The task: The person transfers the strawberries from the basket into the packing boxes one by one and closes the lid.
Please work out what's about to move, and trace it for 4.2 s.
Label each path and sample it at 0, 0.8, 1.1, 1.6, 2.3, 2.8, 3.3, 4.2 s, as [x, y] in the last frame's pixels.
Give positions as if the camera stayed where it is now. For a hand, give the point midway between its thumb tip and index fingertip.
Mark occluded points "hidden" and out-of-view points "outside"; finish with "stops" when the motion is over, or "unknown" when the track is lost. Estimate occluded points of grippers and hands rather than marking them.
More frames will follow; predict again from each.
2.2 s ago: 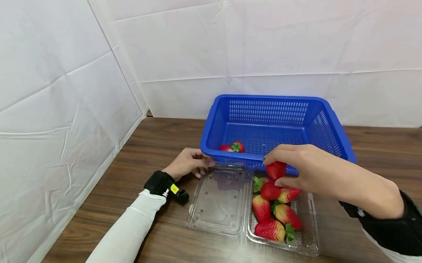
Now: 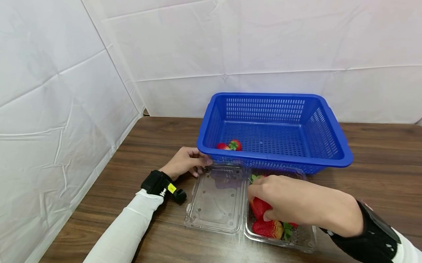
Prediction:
right hand: [259, 210] [257, 216] [257, 216] [256, 216] [256, 216] [253, 206] [248, 179] unknown

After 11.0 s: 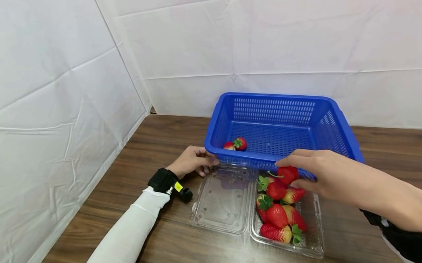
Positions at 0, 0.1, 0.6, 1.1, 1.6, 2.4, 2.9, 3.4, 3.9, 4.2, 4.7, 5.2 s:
red strawberry with long stem: [288, 175] [287, 176] [291, 194] [300, 212] [303, 220] [300, 229] [301, 233] stops
right hand: [283, 177] [283, 178] [285, 197] [295, 213] [298, 223] [294, 233] [297, 231] [295, 229] [286, 210] [281, 197] [269, 170] [262, 158]

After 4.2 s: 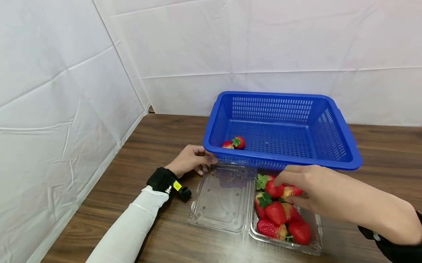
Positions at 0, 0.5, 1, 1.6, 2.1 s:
right hand: [279, 195] [267, 168] [260, 157] [254, 147] unknown

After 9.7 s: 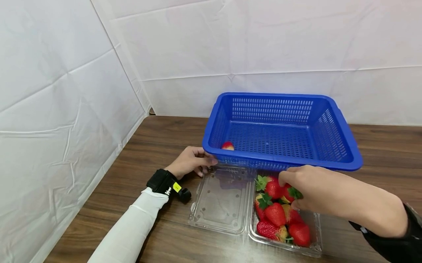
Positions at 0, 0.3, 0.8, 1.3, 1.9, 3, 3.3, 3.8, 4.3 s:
red strawberry with leafy cap: [292, 193] [293, 198] [296, 201] [295, 202] [295, 203] [299, 204] stops
right hand: [286, 200] [291, 205] [291, 207] [290, 208] [291, 207] [270, 189] [265, 170] [256, 153] [250, 148]

